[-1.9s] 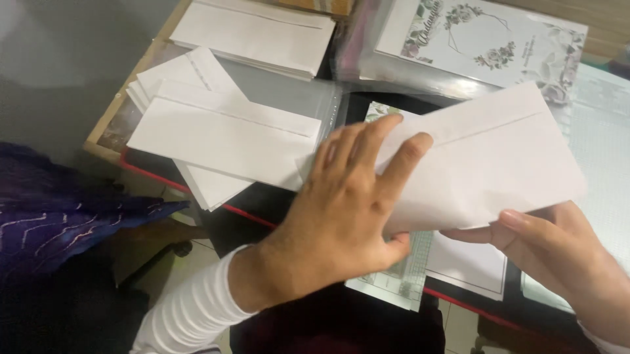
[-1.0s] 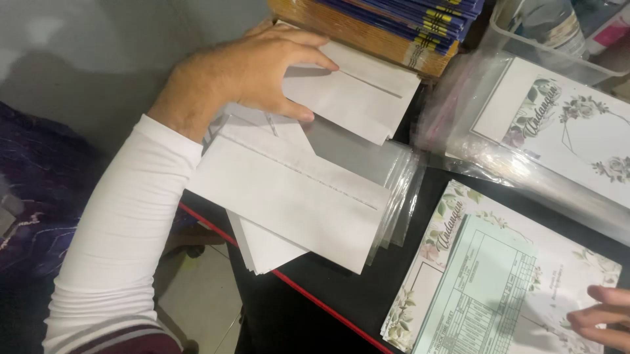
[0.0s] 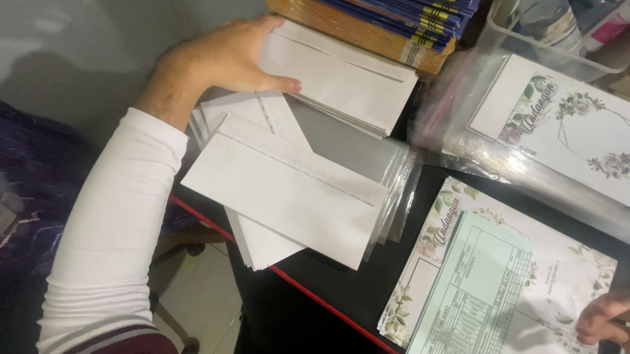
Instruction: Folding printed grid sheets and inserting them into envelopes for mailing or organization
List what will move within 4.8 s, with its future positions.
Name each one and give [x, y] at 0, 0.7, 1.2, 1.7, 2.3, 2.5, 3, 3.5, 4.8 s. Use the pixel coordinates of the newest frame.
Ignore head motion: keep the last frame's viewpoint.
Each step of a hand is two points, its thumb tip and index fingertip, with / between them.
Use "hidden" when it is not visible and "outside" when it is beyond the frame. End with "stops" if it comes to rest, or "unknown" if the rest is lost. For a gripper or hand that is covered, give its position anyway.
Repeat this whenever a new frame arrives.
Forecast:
white envelope: [332, 76] [361, 107] stops
green printed grid sheet: [471, 293] [470, 318] [504, 315] [573, 322] [576, 330] [576, 342] [531, 336] [469, 254] [463, 272]
left hand: [296, 93]/[282, 20] outside outside outside outside outside outside [333, 339]/[344, 346] outside/[384, 316]

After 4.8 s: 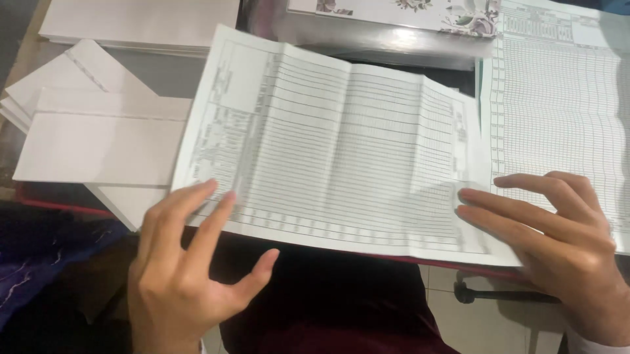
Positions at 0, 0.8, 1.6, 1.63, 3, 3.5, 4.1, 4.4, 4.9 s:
green printed grid sheet: [340, 152] [317, 162] [314, 164] [315, 165] [313, 159] [311, 163] [316, 159] [314, 158] [329, 163]
left hand: [282, 245]/[235, 198] [386, 253]/[386, 238] [376, 253]/[381, 250] [375, 254]/[381, 249] [376, 271]/[382, 265] [372, 260]/[380, 258] [372, 258]/[377, 252] [377, 259]/[380, 254] [388, 262]/[387, 261]
right hand: [495, 198]/[465, 209] [458, 231]/[422, 209] [393, 159]/[387, 106] [392, 157]/[387, 106] [383, 162]/[384, 100] [483, 103]/[463, 81] [473, 123]/[460, 104] [470, 127]/[456, 116] [455, 131]/[459, 102]

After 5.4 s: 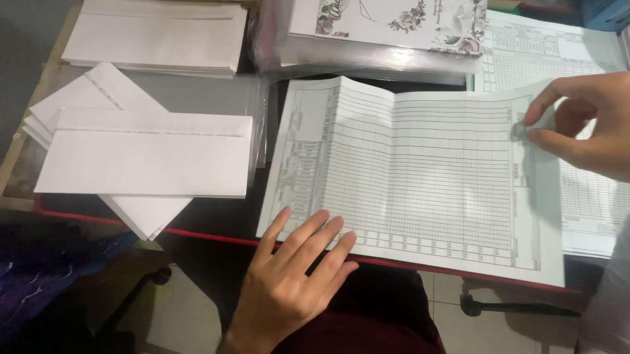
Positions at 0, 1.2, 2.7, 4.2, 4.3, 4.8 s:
green printed grid sheet: [399, 177] [409, 178] [411, 178] stops
left hand: [360, 258]/[351, 238] [352, 252]/[354, 239] [346, 241]/[357, 117] [352, 221]/[366, 128] [353, 221]/[366, 128] [359, 260]/[378, 177]
right hand: [527, 138]/[532, 135] [373, 186]/[353, 135] [351, 210]/[346, 129] [515, 198]/[536, 153] [471, 222]/[477, 172] [412, 245]/[420, 212]

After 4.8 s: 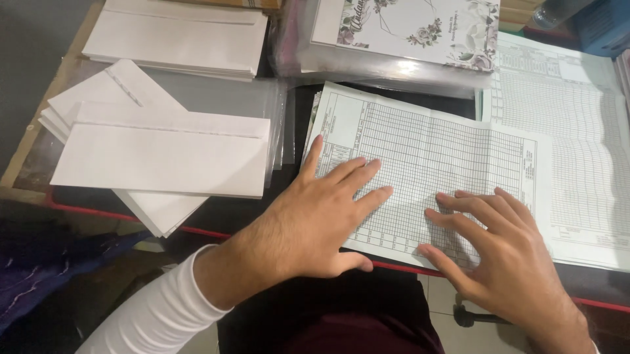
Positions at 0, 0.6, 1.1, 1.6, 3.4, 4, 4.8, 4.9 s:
green printed grid sheet: [425, 185] [399, 184] [334, 184] [330, 194] [561, 166] [556, 166] [546, 158] [546, 158]
left hand: [367, 266]/[390, 185] [344, 233]/[343, 227] [271, 242]/[286, 238] [242, 257]/[259, 251] [483, 192]/[552, 168] [485, 233]/[516, 218] [521, 275]/[528, 226] [533, 293]/[527, 234]
right hand: [421, 254]/[430, 221] [414, 286]/[407, 217] [418, 267]/[390, 231] [465, 234]/[449, 219] [611, 246]/outside [587, 274]/[586, 248] [569, 260]/[562, 232] [577, 236]/[568, 213]

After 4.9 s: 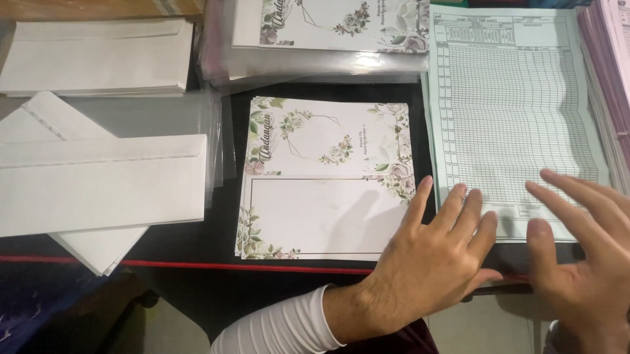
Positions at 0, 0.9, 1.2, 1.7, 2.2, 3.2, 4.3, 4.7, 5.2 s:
left hand: [502, 275]/[489, 214] [497, 280]/[479, 233] [496, 277]/[476, 229] [494, 271]/[470, 231] [491, 293]/[484, 238] [292, 265]/[233, 224] [278, 265]/[232, 216] [276, 261]/[238, 221] [127, 245]/[96, 202]
right hand: [542, 210]/[531, 186] [453, 104]/[473, 63] [440, 91]/[465, 42] [426, 72]/[454, 15] [406, 55]/outside [415, 79]/[392, 98] [461, 158]/[429, 139] [464, 167]/[433, 147] [469, 148]/[442, 139]

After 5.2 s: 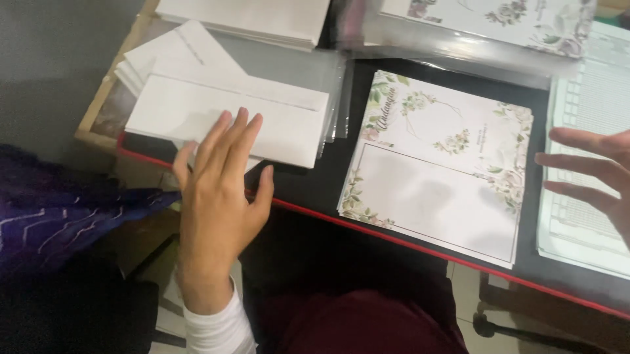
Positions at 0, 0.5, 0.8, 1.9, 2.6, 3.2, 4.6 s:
white envelope: [228, 120] [235, 138] [389, 181] [450, 164] [435, 157] hidden [382, 194]
green printed grid sheet: hidden hidden hidden [403, 199] [381, 146] [386, 164] [359, 153]
left hand: [265, 168]/[260, 120] [252, 169]/[261, 156] [414, 259]/[417, 252] [392, 220]/[396, 202] [375, 185]/[357, 199] [364, 156]/[341, 131] [330, 217]/[337, 173]
right hand: outside/[599, 144] [473, 211]/[433, 169] [444, 194]/[433, 181] [463, 163]/[439, 130] [453, 177]/[444, 196] unknown

